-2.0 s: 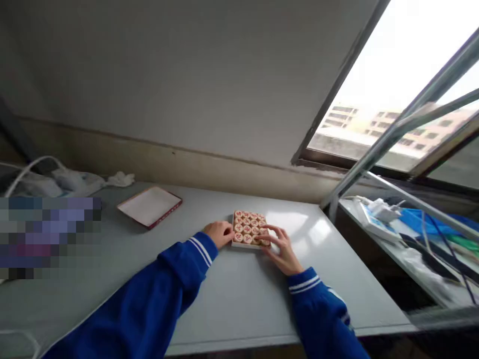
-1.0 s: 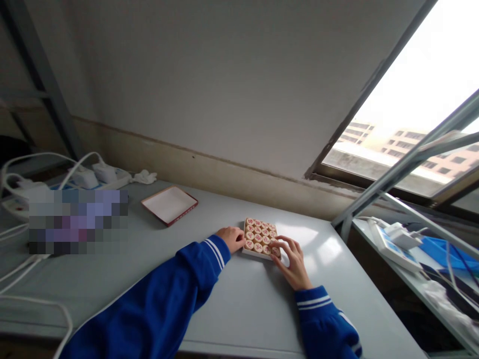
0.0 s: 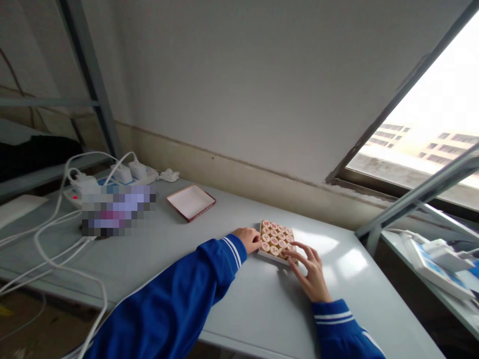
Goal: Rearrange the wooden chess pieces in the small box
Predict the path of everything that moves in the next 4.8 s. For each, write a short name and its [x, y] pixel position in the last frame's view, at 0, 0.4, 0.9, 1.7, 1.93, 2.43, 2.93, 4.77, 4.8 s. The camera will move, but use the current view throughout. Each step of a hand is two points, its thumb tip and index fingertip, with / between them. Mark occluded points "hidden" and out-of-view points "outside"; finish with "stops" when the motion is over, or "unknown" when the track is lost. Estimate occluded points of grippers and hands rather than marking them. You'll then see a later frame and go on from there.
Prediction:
red cardboard box lid: [191, 201] [191, 201] [191, 201] [191, 201] [191, 201] [186, 200] [194, 206] [274, 238] [273, 238]
left hand: [261, 242]/[257, 246] [261, 241]/[256, 246] [261, 241]/[256, 246] [262, 241]/[256, 246] [262, 240]/[257, 246] [207, 205]/[208, 201] [212, 216]/[212, 216] [265, 223]/[267, 210] [264, 223]/[267, 211]
right hand: [292, 259]/[284, 253] [292, 259]/[285, 254] [284, 260]/[278, 257] [284, 260]/[276, 253] [286, 259]/[280, 250] [295, 256]/[287, 254] [303, 261]/[293, 259] [286, 236]/[287, 221] [285, 236]/[286, 221]

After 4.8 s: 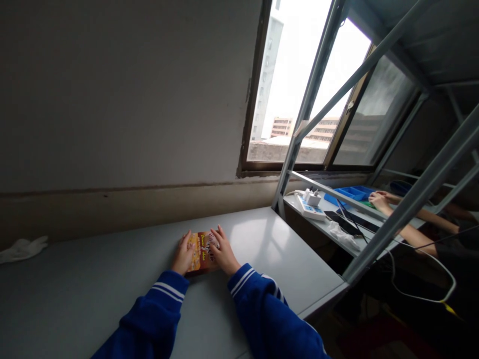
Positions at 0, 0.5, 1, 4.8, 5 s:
red cardboard box lid: [201, 252] [200, 250] [198, 250] [51, 292] [51, 292]
right hand: [211, 244]/[210, 228] [204, 239]/[207, 227] [208, 239]/[210, 226] [236, 223]/[234, 221] [222, 228]/[220, 222]

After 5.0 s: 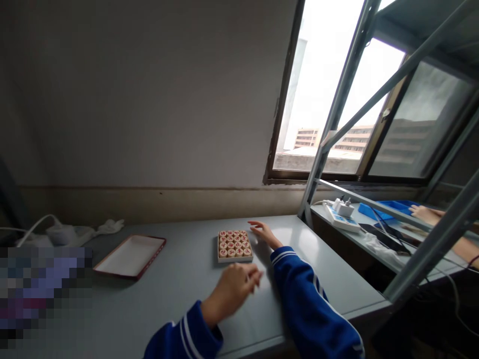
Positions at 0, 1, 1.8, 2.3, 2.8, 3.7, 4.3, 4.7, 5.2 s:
round wooden chess piece: [244, 234] [256, 224] [262, 226] [267, 226] stops
round wooden chess piece: [245, 239] [245, 239] [245, 237] [257, 237] hidden hidden [270, 230] stops
round wooden chess piece: [246, 245] [246, 245] [246, 245] [246, 245] [246, 242] [261, 238] [272, 235] stops
round wooden chess piece: [247, 251] [247, 251] [247, 251] [247, 251] [247, 251] [247, 250] [259, 241] [266, 241] [275, 240]
left hand: [261, 270]/[257, 286] [218, 232]/[221, 233] stops
right hand: [252, 226]/[250, 222] [246, 225]/[246, 223] [243, 238]/[243, 236] [257, 232]/[259, 232] [244, 247]/[243, 243] [246, 254]/[244, 248] [262, 239]/[268, 237] [255, 231]/[251, 226] [245, 234]/[234, 229]

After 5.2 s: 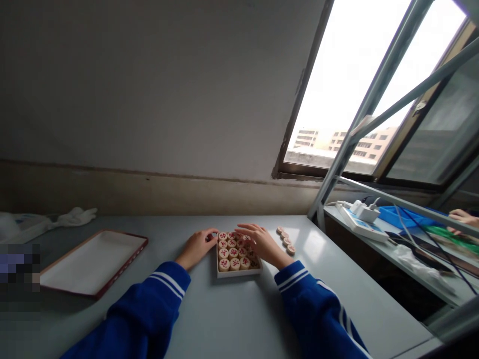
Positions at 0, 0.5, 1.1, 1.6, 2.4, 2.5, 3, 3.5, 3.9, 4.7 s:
round wooden chess piece: [239, 235] [267, 227] [274, 232] stops
round wooden chess piece: [240, 243] [240, 243] [242, 243] [278, 235] stops
round wooden chess piece: [243, 252] [243, 252] [243, 252] [243, 252] [243, 253] [245, 252] [283, 242] [281, 245] stops
round wooden chess piece: [245, 262] [245, 262] [245, 262] [245, 262] [245, 262] [245, 262] [245, 262] [245, 264] [279, 249] [284, 251]
right hand: [249, 237]/[236, 230] [264, 228]/[261, 223] [243, 248]/[236, 243] [277, 236]/[272, 229] [250, 256]/[237, 252] [247, 257]/[238, 251] [281, 244]/[275, 240] [245, 273]/[239, 264] [276, 254]/[274, 251] [234, 241]/[226, 233]

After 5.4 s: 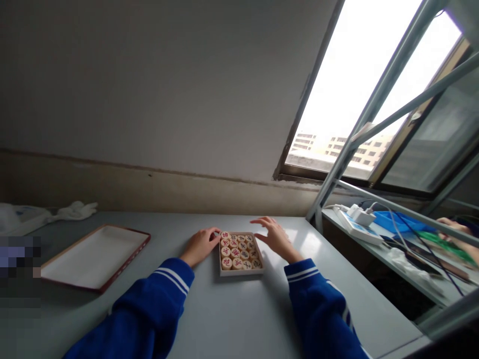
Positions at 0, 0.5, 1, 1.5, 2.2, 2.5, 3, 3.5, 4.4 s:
round wooden chess piece: [234, 244] [249, 236] hidden hidden hidden hidden hidden hidden hidden
round wooden chess piece: [235, 252] [243, 247] [251, 242] [259, 237] hidden hidden hidden hidden hidden
round wooden chess piece: hidden hidden hidden hidden [238, 262] [236, 258] [275, 244] hidden hidden
round wooden chess piece: [225, 236] [225, 236] [225, 236] [225, 236] [225, 236] [225, 236] [225, 236] [225, 236] [243, 227]
right hand: [255, 235]/[251, 225] [246, 238]/[245, 235] [257, 240]/[251, 233] [255, 245]/[254, 240] [244, 265]/[238, 257] [237, 266]/[233, 259] [273, 251]/[272, 249] [271, 245]/[265, 243] [240, 231]/[240, 225]

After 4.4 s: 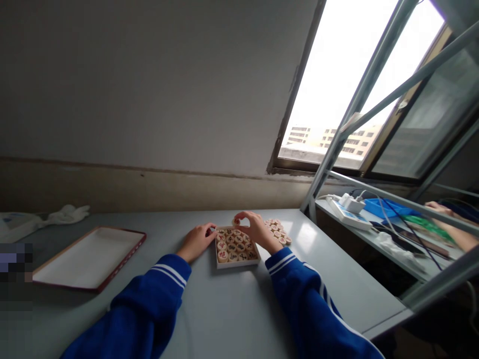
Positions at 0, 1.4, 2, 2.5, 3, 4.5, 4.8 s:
round wooden chess piece: [222, 245] hidden [222, 243] [262, 231] hidden hidden hidden
round wooden chess piece: [222, 255] [222, 255] hidden hidden [223, 255] [267, 240] hidden
right hand: [235, 226]/[235, 220] [255, 226]/[252, 225] [226, 252]/[216, 247] [262, 235]/[258, 232] [231, 260]/[222, 252] [267, 243]/[264, 240] [252, 232]/[247, 222]

